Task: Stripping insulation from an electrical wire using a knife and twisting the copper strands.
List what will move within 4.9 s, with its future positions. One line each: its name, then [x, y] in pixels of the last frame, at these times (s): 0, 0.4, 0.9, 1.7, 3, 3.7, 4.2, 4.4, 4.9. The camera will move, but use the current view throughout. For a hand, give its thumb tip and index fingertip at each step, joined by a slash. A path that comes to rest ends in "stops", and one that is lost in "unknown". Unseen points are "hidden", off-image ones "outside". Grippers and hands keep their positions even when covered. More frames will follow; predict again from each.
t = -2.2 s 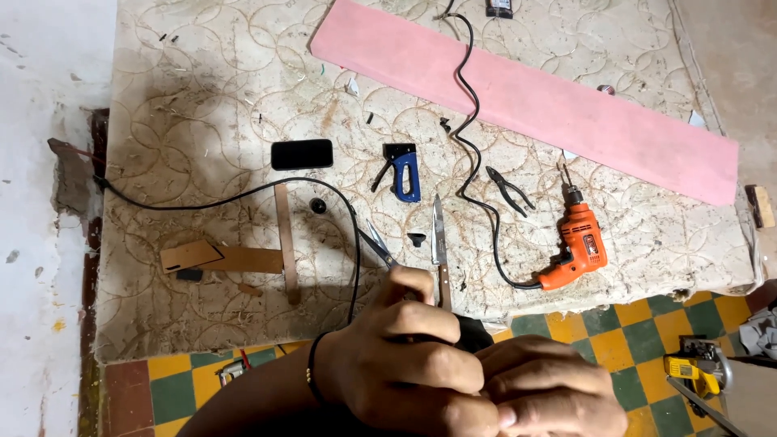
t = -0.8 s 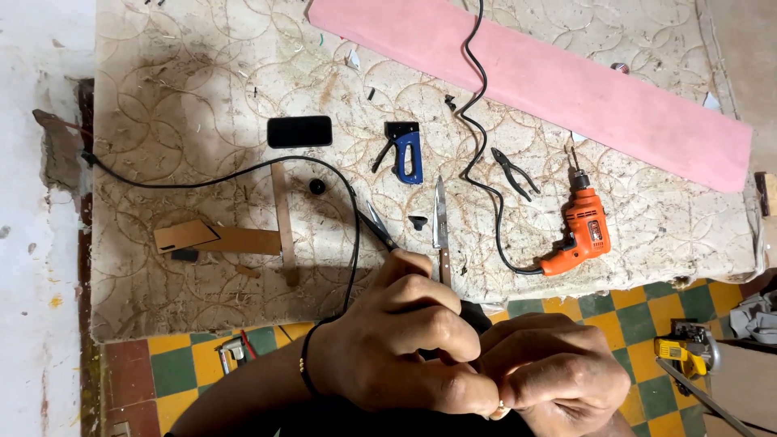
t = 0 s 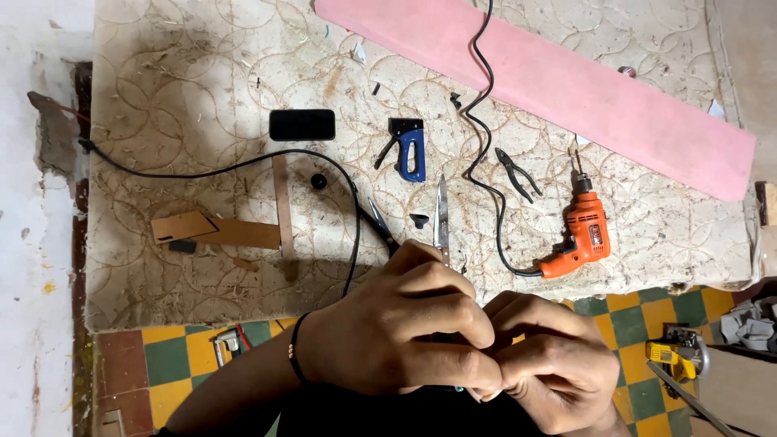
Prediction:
black electrical cable with stripped end: [303, 151] [299, 156] [298, 155] [293, 155] [287, 156] [285, 160] stops
left hand: [492, 370]/[496, 377] [463, 391]/[482, 378] [489, 350]/[493, 371] [461, 351]/[464, 362] [476, 326]/[482, 321] [477, 312]/[474, 312] [477, 314]/[479, 312] [482, 313]/[477, 315] [474, 311]/[470, 321]
right hand: [500, 376]/[491, 381] [501, 379]/[499, 372] [503, 368]/[492, 377] [504, 365]/[500, 371] [510, 333]/[523, 343] [508, 326]/[519, 333] [505, 319]/[521, 328] [507, 319]/[525, 327] [502, 326]/[518, 330]

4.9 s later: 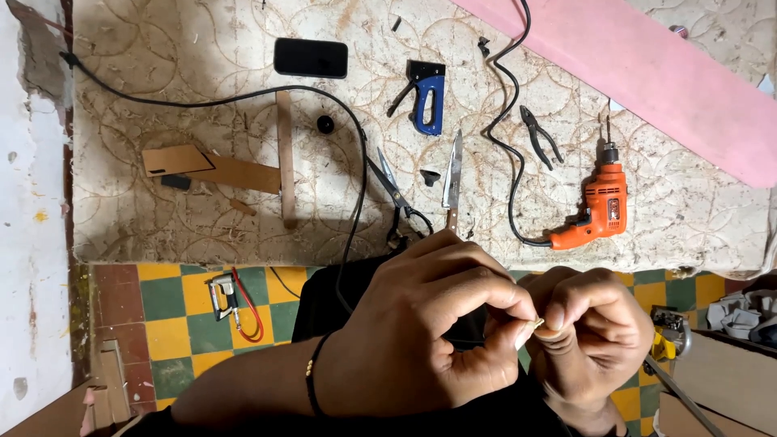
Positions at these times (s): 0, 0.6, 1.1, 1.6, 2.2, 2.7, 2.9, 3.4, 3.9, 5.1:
black electrical cable with stripped end: [308, 87] [306, 92] [317, 90] [322, 87] [327, 91] [337, 90] [340, 90] [342, 92] stops
left hand: [527, 308]/[523, 320] [520, 317]/[526, 315] [537, 313]/[528, 307] [539, 304]/[522, 306] [530, 307]/[520, 305] [506, 315]/[530, 306] [508, 313]/[527, 307] [512, 318]/[524, 314] [509, 310]/[520, 313] [525, 315]/[511, 292]
right hand: [545, 318]/[557, 322] [543, 322]/[557, 323] [556, 336]/[554, 305] [544, 327]/[551, 318] [551, 332]/[544, 330] [541, 336]/[536, 333] [536, 331]/[533, 331] [525, 329]/[534, 332] [533, 326]/[533, 326] [538, 305]/[532, 310]

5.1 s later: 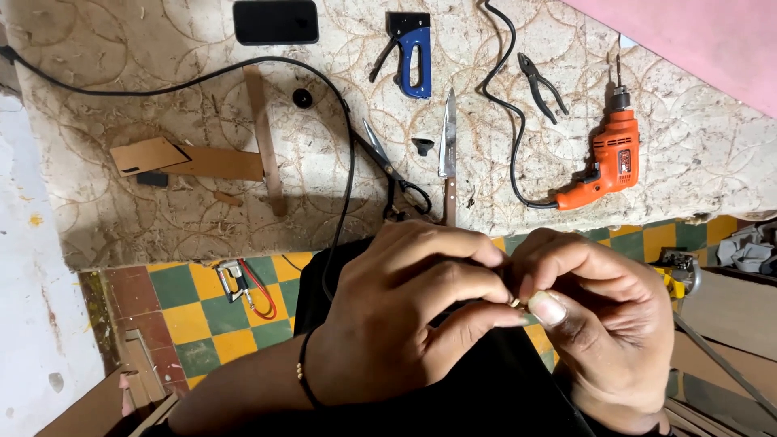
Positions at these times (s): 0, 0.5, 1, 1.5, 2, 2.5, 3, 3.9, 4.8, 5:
black electrical cable with stripped end: [284, 59] [286, 53] [291, 50] [292, 53] [297, 55] [303, 53] [303, 54] [307, 51] stops
left hand: [520, 310]/[504, 287] [508, 290]/[502, 286] [513, 300]/[504, 289] [516, 316]/[512, 300] [508, 300]/[505, 295] [511, 299]/[506, 296] [518, 301]/[508, 293] [500, 322]/[511, 306] [512, 297]/[516, 291] [510, 289]/[513, 286]
right hand: [535, 297]/[530, 299] [526, 312]/[524, 278] [521, 306]/[527, 306] [527, 324]/[534, 316] [524, 323]/[529, 310] [527, 316]/[532, 309] [523, 316]/[531, 310] [513, 309]/[527, 314] [523, 298]/[535, 303] [520, 296]/[529, 301]

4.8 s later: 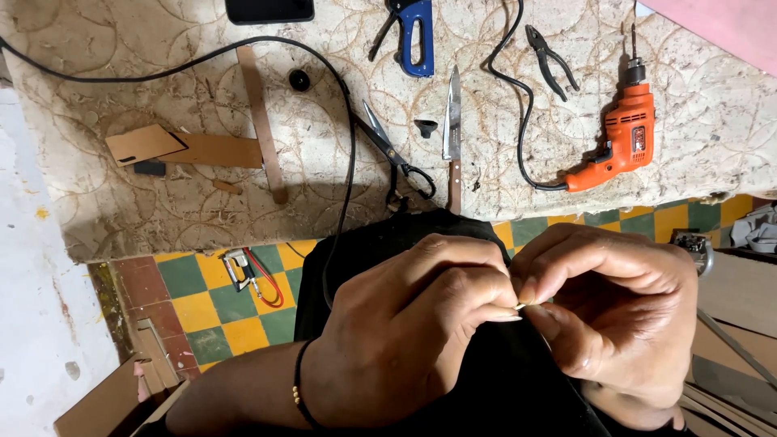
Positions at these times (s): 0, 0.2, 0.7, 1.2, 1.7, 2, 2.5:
left hand: [504, 299]/[508, 293] [504, 290]/[507, 288] [498, 290]/[507, 293] [484, 301]/[550, 295] [509, 328]/[549, 310] [517, 317]/[520, 302] [529, 318]/[502, 309]
right hand: [521, 297]/[533, 303] [517, 295]/[527, 300] [514, 312]/[525, 291] [546, 291]/[549, 282] [544, 308]/[542, 293] [529, 301]/[528, 285] [532, 319]/[524, 314]

